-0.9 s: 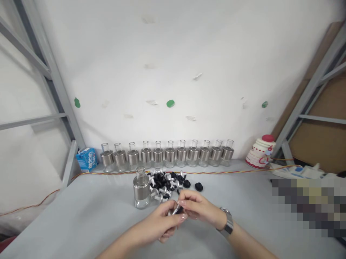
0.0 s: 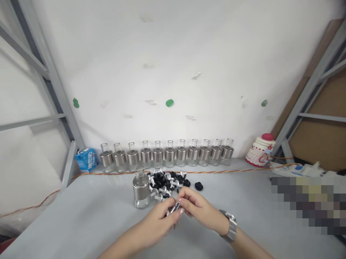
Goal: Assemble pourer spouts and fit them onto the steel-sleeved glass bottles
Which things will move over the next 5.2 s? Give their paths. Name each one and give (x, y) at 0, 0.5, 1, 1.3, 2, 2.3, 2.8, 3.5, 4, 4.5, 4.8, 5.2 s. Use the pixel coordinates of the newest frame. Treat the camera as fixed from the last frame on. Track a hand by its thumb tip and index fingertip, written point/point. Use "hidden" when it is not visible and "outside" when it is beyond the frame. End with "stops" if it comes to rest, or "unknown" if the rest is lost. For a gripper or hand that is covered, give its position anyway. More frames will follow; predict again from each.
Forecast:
silver and black pourer spout: (173, 209) (175, 208) (173, 210) (172, 211) (172, 211) (172, 210) (172, 206) (172, 204) (171, 202) (172, 211) (172, 211) (173, 214)
left hand: (182, 210)/(182, 214) (182, 211)/(183, 215) (182, 213)/(182, 216) (182, 212)/(184, 215) (181, 214)/(184, 213) (182, 214)/(182, 211) (180, 209)/(179, 212) (180, 206)/(178, 213) (180, 208)/(173, 211) (185, 218)/(182, 213) (184, 213)/(184, 216) (186, 218)/(190, 214)
right hand: (180, 198)/(181, 204) (181, 198)/(183, 201) (180, 198)/(180, 202) (180, 200)/(178, 195) (177, 198)/(185, 209) (180, 200)/(186, 206) (179, 194)/(184, 200) (178, 194)/(180, 205) (184, 191)/(186, 202) (179, 200)/(185, 210) (180, 199)/(186, 210) (180, 201)/(187, 213)

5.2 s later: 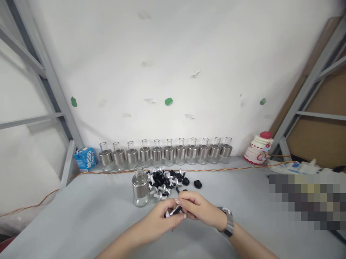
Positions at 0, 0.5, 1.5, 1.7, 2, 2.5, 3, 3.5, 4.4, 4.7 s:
silver and black pourer spout: (172, 212) (172, 210) (171, 205) (172, 205) (172, 208) (175, 210) (172, 209) (172, 206) stops
left hand: (185, 216)/(189, 211) (182, 214)/(189, 209) (176, 208)/(176, 215) (177, 208)/(177, 215) (179, 210)/(179, 218) (181, 214)/(183, 216) (184, 217)/(175, 212) (183, 215)/(178, 210) (182, 216)/(175, 207) (180, 218)/(176, 205)
right hand: (179, 199)/(186, 211) (177, 199)/(184, 210) (178, 202)/(178, 201) (178, 201)/(180, 201) (179, 200)/(182, 200) (179, 203)/(182, 203) (179, 200)/(185, 202) (180, 196)/(185, 199) (184, 204)/(183, 207) (185, 208)/(178, 206)

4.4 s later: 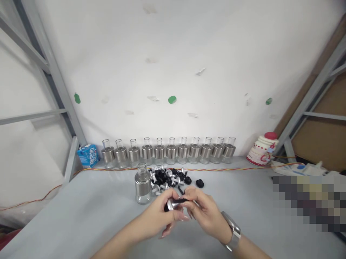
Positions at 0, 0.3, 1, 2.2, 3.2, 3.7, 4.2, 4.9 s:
silver and black pourer spout: (174, 204) (173, 203) (175, 201) (175, 198) (173, 200) (174, 197) stops
left hand: (184, 214)/(178, 205) (183, 216)/(178, 203) (174, 193)/(177, 205) (176, 191)/(177, 203) (177, 198)/(177, 208) (176, 201)/(178, 202) (174, 192)/(177, 201) (174, 193)/(175, 204)
right hand: (187, 202)/(186, 205) (188, 206)/(181, 204) (184, 195)/(185, 199) (183, 189)/(183, 189) (182, 193)/(185, 204) (181, 189)/(186, 201) (181, 192)/(184, 202) (180, 190)/(184, 199)

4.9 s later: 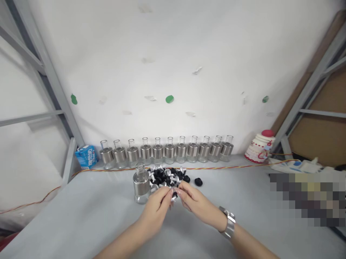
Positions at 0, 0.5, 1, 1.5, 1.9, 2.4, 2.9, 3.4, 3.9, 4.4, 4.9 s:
silver and black pourer spout: (174, 196) (171, 196) (172, 197) (172, 199) (171, 196) (172, 195) (172, 195) (173, 197) (172, 200) (171, 203) (170, 203)
left hand: (172, 192)/(174, 203) (168, 187)/(173, 193) (169, 189)/(173, 201) (177, 204)/(174, 202) (175, 200)/(172, 198) (173, 201)/(171, 200) (171, 199)/(171, 201) (174, 197)/(174, 207) (174, 190)/(177, 202) (173, 190)/(176, 202) (170, 186)/(173, 198)
right hand: (178, 189)/(182, 198) (178, 189)/(181, 201) (177, 191)/(182, 204) (177, 189)/(180, 201) (177, 188)/(180, 199) (176, 189)/(178, 200) (176, 190)/(178, 201) (177, 192)/(180, 206) (176, 191)/(181, 204) (177, 189)/(182, 204) (178, 189)/(178, 202)

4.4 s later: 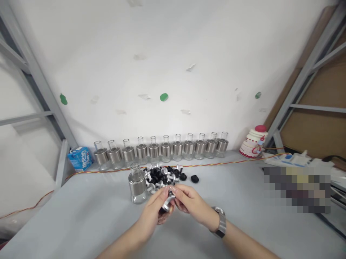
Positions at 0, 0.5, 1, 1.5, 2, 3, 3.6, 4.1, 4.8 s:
silver and black pourer spout: (168, 202) (166, 202) (166, 202) (166, 204) (164, 188) (167, 187) (167, 188) (169, 193) (183, 169)
left hand: (169, 189)/(173, 201) (166, 185)/(170, 196) (173, 201)/(171, 209) (177, 208)/(172, 207) (165, 192)/(169, 193) (167, 195)/(168, 186) (162, 197)/(162, 173) (163, 198)/(168, 175) unknown
right hand: (173, 187)/(179, 203) (174, 187)/(175, 201) (176, 194)/(179, 208) (177, 196)/(175, 205) (180, 188)/(172, 176) (179, 190)/(172, 174) (166, 199)/(167, 202) (169, 191)/(169, 189) (187, 170)/(183, 169)

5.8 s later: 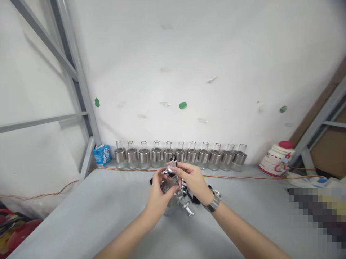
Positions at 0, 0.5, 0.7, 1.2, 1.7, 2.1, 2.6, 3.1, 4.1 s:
left hand: (176, 185)/(167, 169) (177, 185)/(167, 168) (177, 185)/(167, 169) (177, 186)/(166, 170) (152, 172)/(156, 165) (159, 173)/(166, 167) (159, 174)/(163, 171) (163, 173)/(166, 169) (171, 178)/(173, 170)
right hand: (173, 168)/(168, 167) (174, 170)/(173, 179) (174, 171)/(172, 180) (173, 175)/(175, 184) (175, 189)/(178, 165) (171, 187)/(177, 168) (169, 204)/(170, 176) (165, 188)/(166, 170) (165, 206)/(165, 179)

